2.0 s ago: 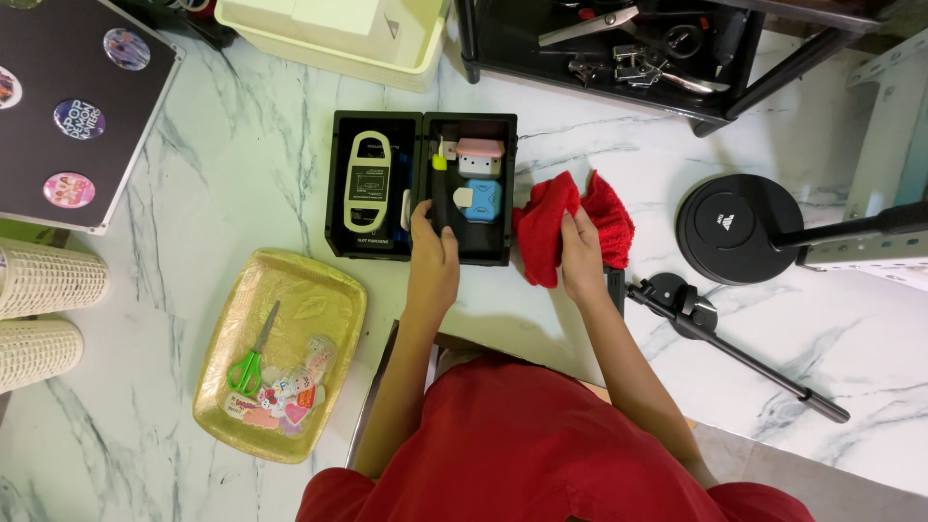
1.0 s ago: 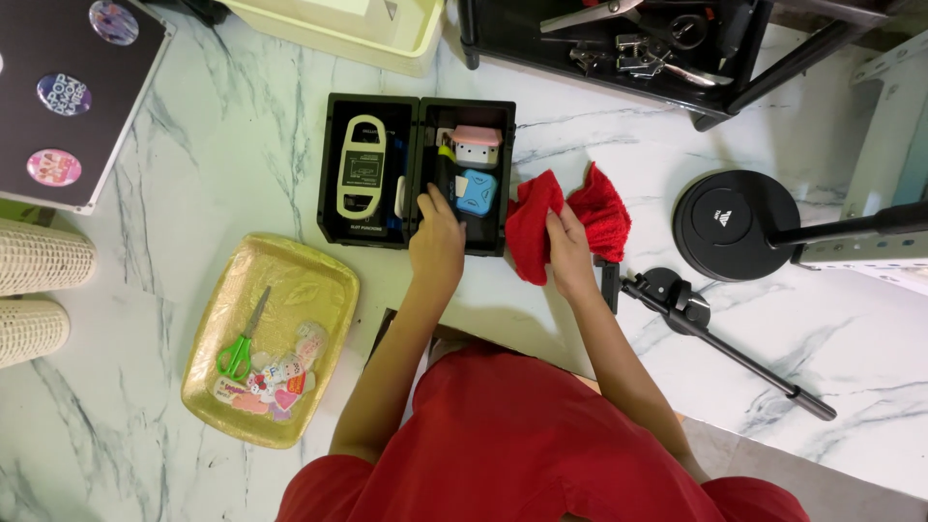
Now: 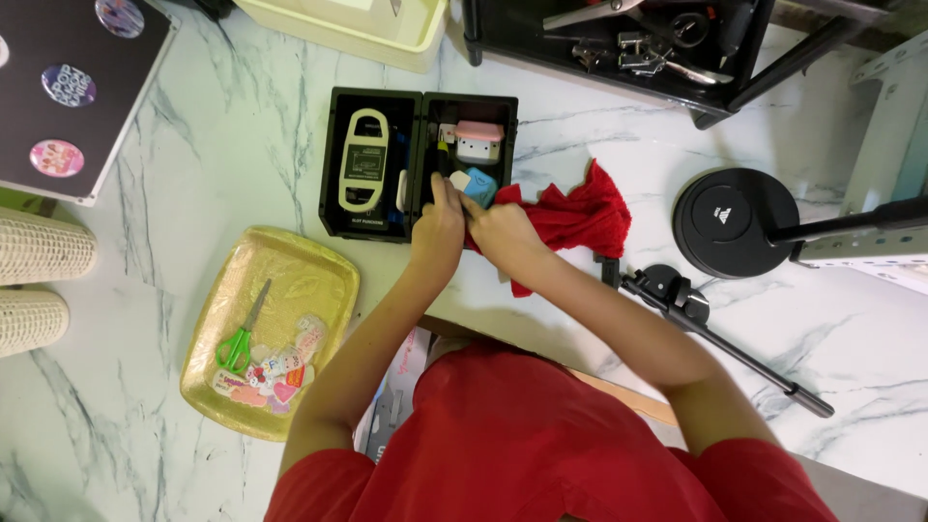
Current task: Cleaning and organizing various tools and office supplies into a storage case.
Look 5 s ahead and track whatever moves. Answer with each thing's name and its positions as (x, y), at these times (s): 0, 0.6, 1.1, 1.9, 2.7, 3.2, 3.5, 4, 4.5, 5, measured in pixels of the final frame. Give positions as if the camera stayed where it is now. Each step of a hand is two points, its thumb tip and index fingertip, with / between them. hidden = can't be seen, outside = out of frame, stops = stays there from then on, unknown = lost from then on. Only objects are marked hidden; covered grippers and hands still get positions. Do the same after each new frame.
red cloth: (568, 222) (574, 217) (567, 212) (597, 183) (610, 172) (620, 173) (619, 166) (604, 214) (592, 214) (592, 223)
large black-handled scissors: (621, 9) (621, 9) (621, 9) (621, 9) (612, 2) (616, 2) (647, 144) (603, 209) (587, 249) (563, 263)
left hand: (445, 215)/(444, 176) (463, 199)/(477, 163) (480, 198)/(480, 170) (576, 111)/(579, 102) (590, 23)/outside (601, 31)/(587, 9) (611, 196)/(597, 185) (576, 252)/(559, 241) (570, 269)/(556, 265) (548, 285)/(548, 272)
right hand: (487, 228)/(478, 210) (499, 222)/(499, 221) (590, 183)/(574, 175) (648, 169)/(607, 144) (668, 159)/(630, 131) (674, 163)/(643, 134) (646, 153)/(628, 141) (657, 172)/(637, 182) (615, 239)/(624, 207) (577, 252)/(608, 222)

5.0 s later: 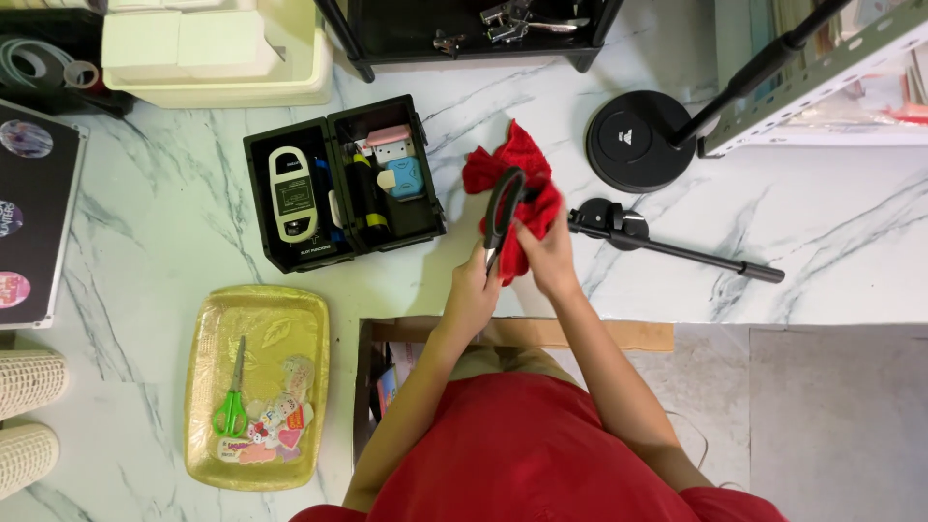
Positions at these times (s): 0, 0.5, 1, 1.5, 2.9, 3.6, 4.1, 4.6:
red cloth: (522, 191) (517, 203) (511, 201) (511, 206) (525, 202) (520, 201) (512, 211) (507, 215)
large black-handled scissors: (496, 236) (476, 248) (467, 254) (460, 243) (502, 247) (466, 172) (402, 164) (339, 169)
left hand: (499, 262)/(495, 250) (483, 267)/(487, 266) (475, 274)/(471, 255) (466, 265)/(468, 250) (469, 210)/(511, 209) (471, 183)/(482, 157) (385, 152)/(413, 141) (360, 160)/(364, 150)
right hand: (516, 223)/(537, 186) (524, 212)/(527, 202) (472, 265)/(483, 234) (466, 285)/(459, 259) (494, 259)/(496, 210) (481, 240)/(491, 211) (447, 260)/(451, 242) (404, 262)/(415, 237)

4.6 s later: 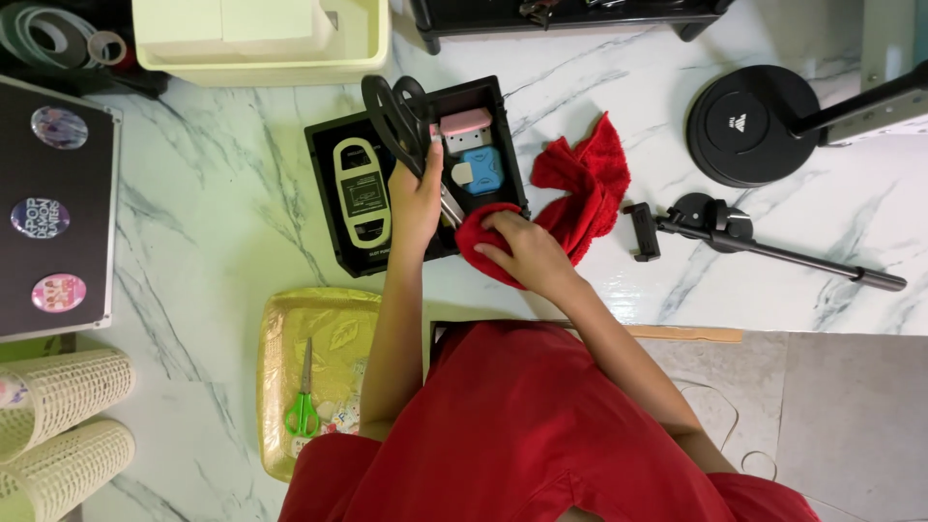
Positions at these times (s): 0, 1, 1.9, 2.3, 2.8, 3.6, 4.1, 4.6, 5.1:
red cloth: (573, 196) (574, 189) (574, 189) (574, 189) (574, 189) (568, 196) (585, 219) (560, 214) (553, 229)
large black-handled scissors: (420, 157) (453, 170) (457, 151) (376, 175) (407, 159) (397, 178) stops
open black storage case: (415, 174) (415, 174) (354, 174) (271, 170) (265, 188) stops
left hand: (435, 146)/(434, 135) (474, 181)/(467, 172) (400, 228)/(386, 204) (353, 224)/(337, 206) (374, 229)/(373, 216) (486, 183)/(489, 174) (551, 189)/(546, 163) (546, 160)/(546, 160) (547, 174)/(553, 169)
right hand: (478, 250)/(488, 224) (470, 238)/(479, 190) (459, 194)/(466, 199) (376, 194)/(380, 196) (411, 187)/(418, 163) (535, 213)/(538, 158) (574, 184)/(584, 180) (591, 175)/(584, 169) (559, 241)/(553, 236)

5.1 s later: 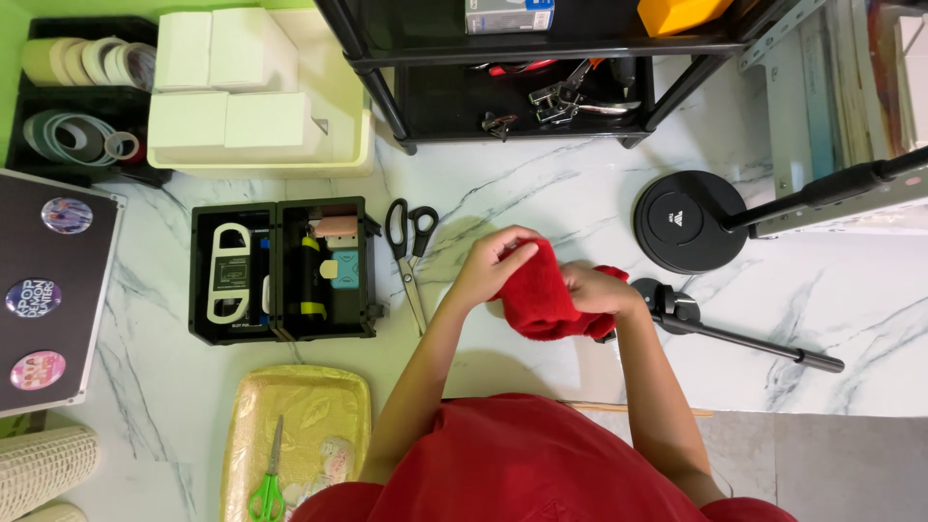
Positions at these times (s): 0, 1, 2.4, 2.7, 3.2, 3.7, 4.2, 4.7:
red cloth: (547, 296) (553, 261) (553, 261) (553, 261) (553, 261) (553, 261) (545, 257) (523, 196)
black and yellow utility knife: (310, 276) (310, 276) (293, 250) (284, 254) (396, 227) (389, 258) (420, 256) (420, 256)
left hand: (536, 252)/(542, 247) (420, 301)/(419, 287) (306, 339)/(299, 323) (296, 329)/(294, 314) (342, 310)/(349, 303) (421, 287)/(430, 282) (498, 224)/(501, 220) (473, 67)/(476, 58)
right hand: (551, 311)/(545, 306) (453, 305)/(446, 293) (298, 285)/(307, 260) (286, 282)/(305, 264) (413, 261)/(418, 229) (432, 297)/(427, 261) (512, 250)/(525, 245) (543, 195)/(543, 178)

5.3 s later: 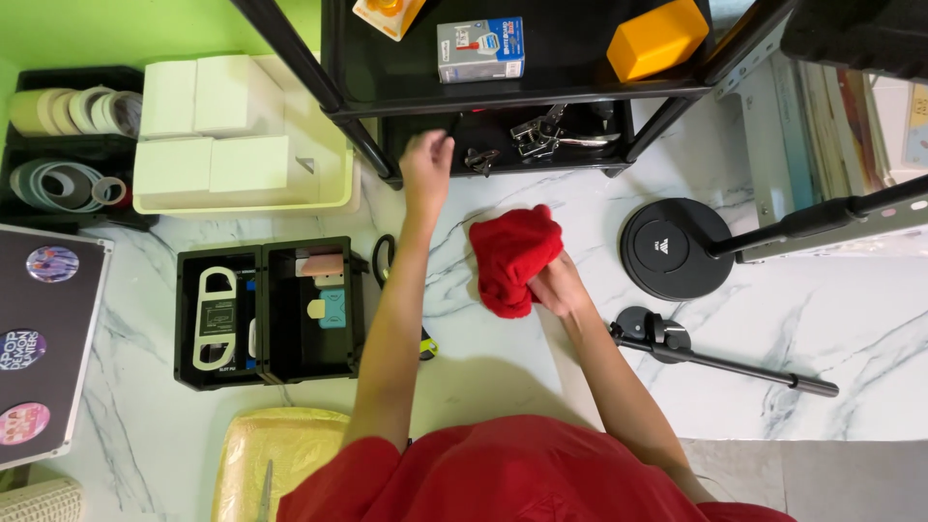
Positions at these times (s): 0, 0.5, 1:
red cloth: (515, 257) (530, 273) (536, 280)
thin black pen-like tool: (454, 126) (511, 276) (520, 271)
left hand: (451, 140)/(442, 132) (512, 287)/(513, 278) (509, 304)/(509, 290)
right hand: (541, 240)/(521, 229) (532, 255)/(524, 257) (527, 301)/(523, 285)

